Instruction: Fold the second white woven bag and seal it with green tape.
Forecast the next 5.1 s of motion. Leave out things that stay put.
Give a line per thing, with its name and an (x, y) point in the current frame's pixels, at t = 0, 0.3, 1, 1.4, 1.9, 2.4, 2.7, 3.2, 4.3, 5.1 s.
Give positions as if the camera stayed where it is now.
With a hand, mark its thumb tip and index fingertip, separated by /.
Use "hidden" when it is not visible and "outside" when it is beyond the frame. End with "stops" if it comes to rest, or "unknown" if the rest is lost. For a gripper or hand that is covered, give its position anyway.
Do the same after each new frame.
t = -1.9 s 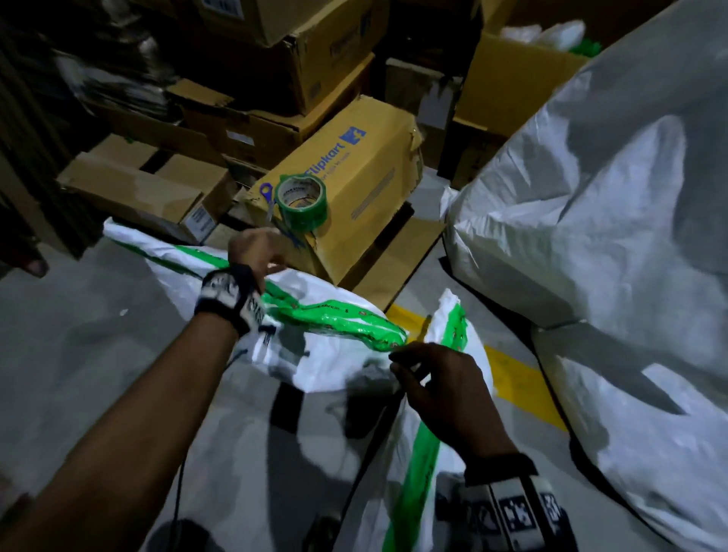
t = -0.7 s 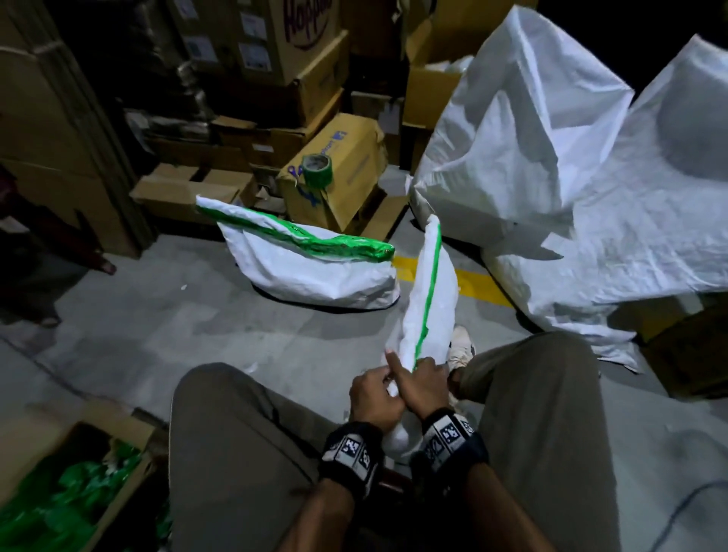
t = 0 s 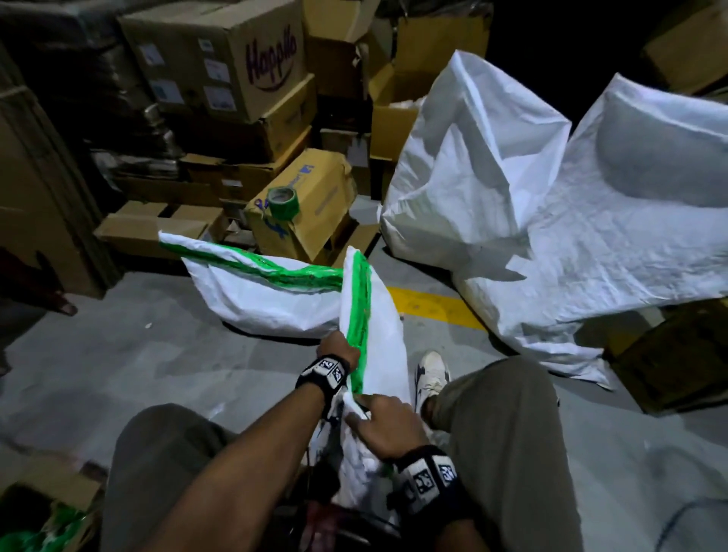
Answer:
white woven bag with green tape: (371, 353) (387, 337) (386, 322) (349, 350) (298, 347) (339, 383) (365, 371) (390, 360) (443, 315) (405, 311)
left hand: (356, 350)/(346, 341) (372, 332)/(378, 313) (337, 335)/(360, 318) (283, 344)/(308, 323) (227, 312)/(241, 289) (385, 341)/(373, 332) (392, 311)/(381, 332) (359, 294)/(367, 325) (399, 274)/(394, 294) (377, 332)/(373, 316)
right hand: (346, 415)/(356, 408) (396, 347)/(396, 314) (404, 334)/(402, 320) (431, 339)/(432, 329) (419, 363)/(426, 337) (381, 335)/(382, 311) (398, 299)/(413, 280) (356, 322)/(373, 302) (419, 269)/(438, 252) (389, 296)/(422, 268)

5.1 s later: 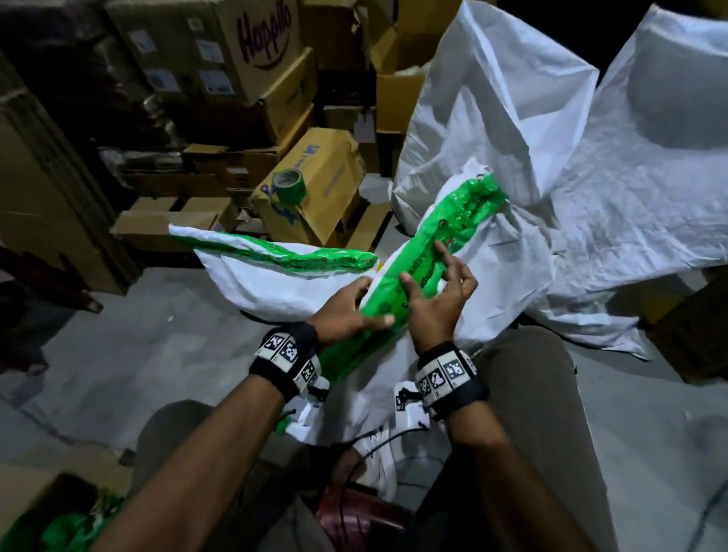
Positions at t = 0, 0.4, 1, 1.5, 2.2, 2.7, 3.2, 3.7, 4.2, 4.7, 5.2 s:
white woven bag with green tape: (421, 290) (404, 318) (392, 328) (395, 332) (391, 339) (389, 336) (411, 331) (405, 355) (392, 365) (390, 362) (403, 353)
left hand: (391, 315)/(387, 298) (394, 290)/(402, 292) (370, 292)/(386, 292) (372, 324)/(380, 327) (354, 351)/(363, 327) (348, 381)/(358, 347) (343, 366)/(312, 326) (309, 383)/(314, 380) (328, 406)/(325, 380) (326, 400)/(324, 383) (369, 379)/(361, 356)
right hand: (402, 276)/(437, 244) (405, 280)/(424, 255) (385, 293)/(399, 270) (371, 315)/(413, 293) (367, 320)/(370, 314) (341, 316)/(358, 327) (426, 320)/(452, 304) (414, 378)/(416, 374) (320, 386)/(307, 371) (386, 412)/(366, 362) (373, 387)/(366, 365)

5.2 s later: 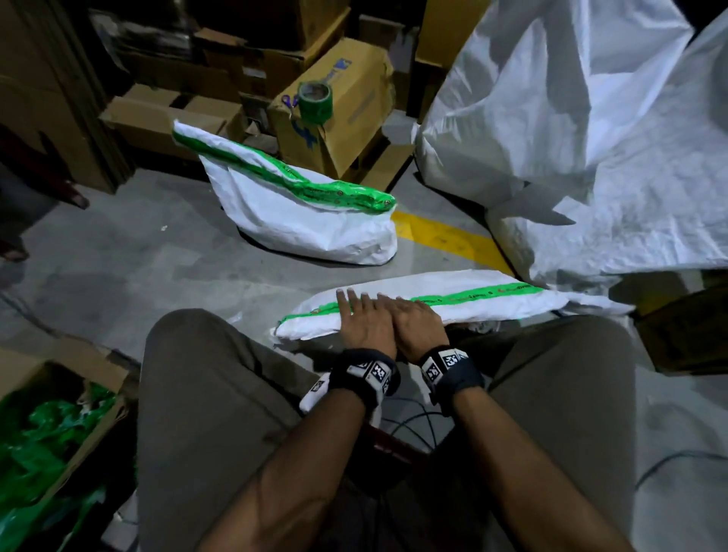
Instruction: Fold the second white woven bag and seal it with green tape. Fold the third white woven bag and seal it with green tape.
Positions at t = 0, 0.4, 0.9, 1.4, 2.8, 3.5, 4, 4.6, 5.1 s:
white woven bag with green tape: (421, 300) (411, 313) (404, 316) (397, 320) (297, 242) (296, 242) (308, 237) stops
open white woven bag holding packets: (540, 91) (540, 91) (540, 91) (540, 91) (540, 91) (540, 91) (540, 91) (566, 72) (554, 70)
left hand: (383, 320)/(376, 297) (376, 328)/(381, 320) (370, 330)/(377, 317) (362, 334)/(373, 318) (286, 220)/(273, 194) (342, 230)/(335, 214) (436, 253)/(434, 237) (524, 166)/(526, 159) (499, 175)/(494, 175)
right hand: (386, 328)/(379, 306) (420, 323)/(419, 315) (425, 319)/(432, 314) (430, 313)/(437, 310) (372, 208)/(371, 199) (384, 227)/(386, 213) (501, 262)/(499, 254) (572, 165)/(598, 160) (547, 156)/(540, 154)

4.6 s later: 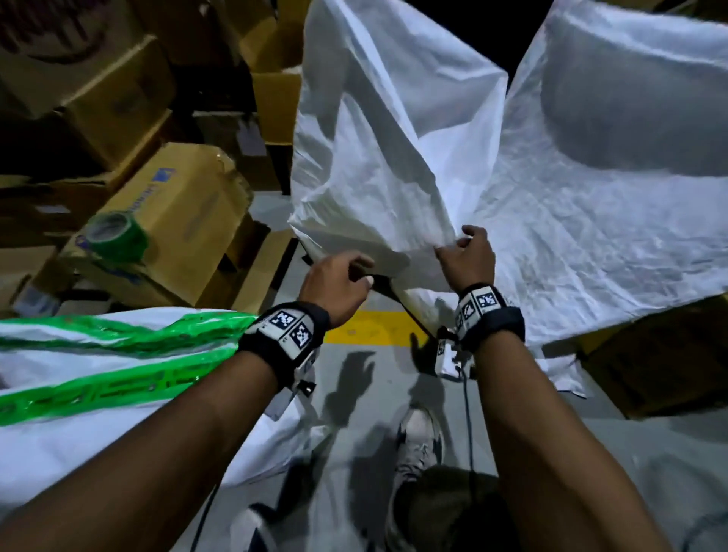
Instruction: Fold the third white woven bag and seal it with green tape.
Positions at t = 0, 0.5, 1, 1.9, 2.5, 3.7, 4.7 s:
open white woven bag holding packets: (392, 142) (381, 143) (291, 176) (245, 169) (260, 107) (291, 17) outside
left hand: (369, 277)/(371, 264) (351, 286)/(348, 285) (273, 304)/(266, 310) (121, 203)/(145, 191) (276, 135)/(267, 130) outside/(211, 21) outside
right hand: (436, 246)/(464, 230) (404, 244)/(398, 239) (255, 356)/(249, 346) (303, 355)/(329, 296) (277, 173)/(283, 120) outside outside

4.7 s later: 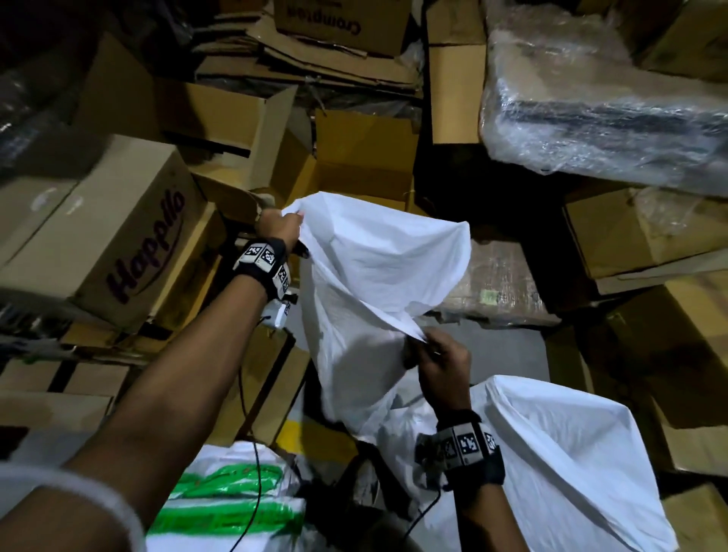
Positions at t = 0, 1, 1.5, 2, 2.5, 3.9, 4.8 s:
open white woven bag holding packets: (370, 302) outside outside outside outside outside (502, 545)
left hand: (301, 214)/(292, 222) (372, 545)/outside outside outside outside/(386, 548) outside (386, 463)/(387, 459)
right hand: (415, 339)/(409, 345) outside outside outside outside outside outside

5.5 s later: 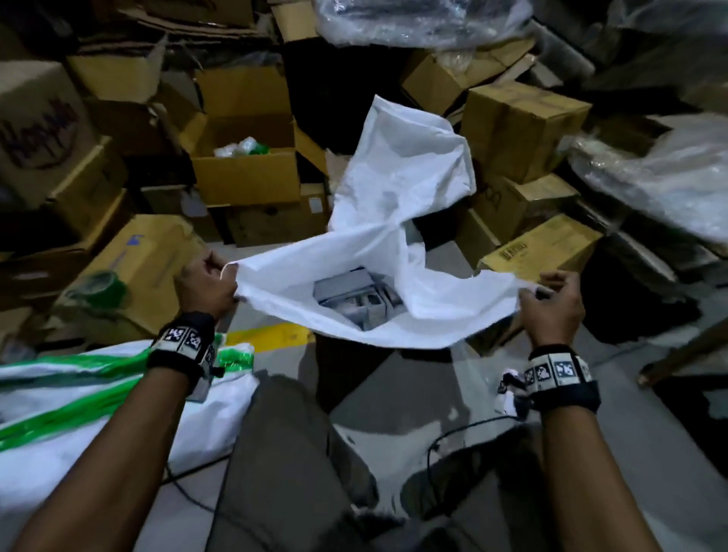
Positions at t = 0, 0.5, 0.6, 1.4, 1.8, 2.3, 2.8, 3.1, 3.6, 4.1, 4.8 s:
open white woven bag holding packets: (375, 290) (372, 363) (370, 364) (370, 373) (370, 395) (372, 394) (374, 401) (375, 398) (379, 404) (366, 401) (376, 373)
left hand: (233, 265)/(226, 275) (226, 303)/(214, 329) (220, 302)/(214, 329) (162, 371)/(154, 376) (155, 437)/(161, 426) (148, 416)/(157, 398) (152, 421)/(166, 401) (156, 413)/(165, 382) (156, 390)/(165, 373) (172, 369)/(182, 354) (180, 329)/(185, 359)
right hand: (528, 290)/(543, 277) (493, 391)/(504, 352) (496, 401)/(505, 357) (605, 377)/(605, 369) (614, 446)/(596, 425) (638, 462)/(619, 432) (624, 465)/(608, 444) (622, 452)/(618, 438) (558, 436)/(574, 382) (515, 434)/(507, 416) (559, 370)/(582, 407)

